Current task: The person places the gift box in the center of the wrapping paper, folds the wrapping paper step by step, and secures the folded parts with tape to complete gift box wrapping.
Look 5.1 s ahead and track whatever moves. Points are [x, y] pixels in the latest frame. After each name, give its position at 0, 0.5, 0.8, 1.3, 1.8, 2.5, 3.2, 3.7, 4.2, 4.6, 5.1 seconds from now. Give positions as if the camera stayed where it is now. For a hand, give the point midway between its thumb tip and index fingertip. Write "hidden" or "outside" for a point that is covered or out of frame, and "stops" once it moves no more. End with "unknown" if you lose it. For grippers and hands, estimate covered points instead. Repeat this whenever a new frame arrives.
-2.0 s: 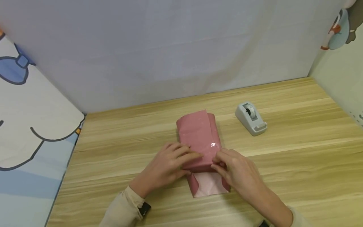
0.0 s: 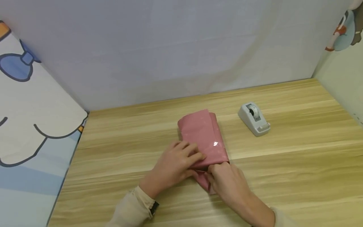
left hand: [198, 164] [199, 163] [199, 162] [199, 160] [202, 157] stops
right hand: [206, 174] [206, 179] [193, 201] [191, 206] [191, 201] [189, 193] [201, 204] [200, 195] [202, 191] [199, 194] [204, 203]

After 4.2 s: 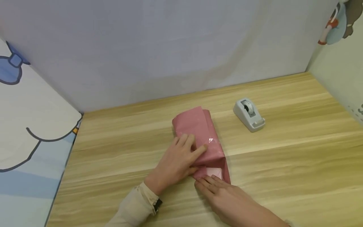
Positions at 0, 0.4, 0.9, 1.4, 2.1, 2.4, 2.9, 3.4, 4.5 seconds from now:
right hand: [198, 189] [196, 191] [201, 200] [227, 169] [222, 168] [218, 167] [213, 165] [213, 165] [223, 176]

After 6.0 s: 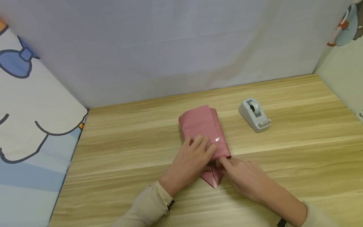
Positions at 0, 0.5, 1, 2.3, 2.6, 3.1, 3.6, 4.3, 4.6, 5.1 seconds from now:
left hand: [206, 157] [204, 152] [205, 152] [206, 149] [205, 149] [209, 153] [209, 151] stops
right hand: [217, 167] [220, 173] [219, 178] [223, 179] [219, 182] [211, 195] [212, 187] [218, 181] [215, 182] [213, 184]

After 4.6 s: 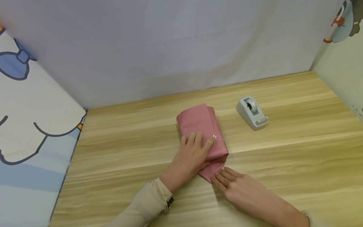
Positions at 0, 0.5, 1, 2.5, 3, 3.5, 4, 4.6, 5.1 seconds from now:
right hand: [214, 180] [211, 182] [206, 187] [211, 176] [208, 170] [208, 165] [206, 156] [213, 150] [219, 150]

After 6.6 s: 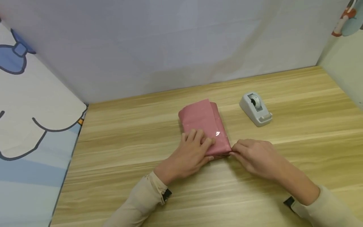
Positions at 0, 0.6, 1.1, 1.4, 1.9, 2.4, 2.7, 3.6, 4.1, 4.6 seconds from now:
right hand: [227, 153] [229, 155] [217, 170] [206, 173] [202, 170] [197, 170] [195, 169] [196, 174] [199, 176] unknown

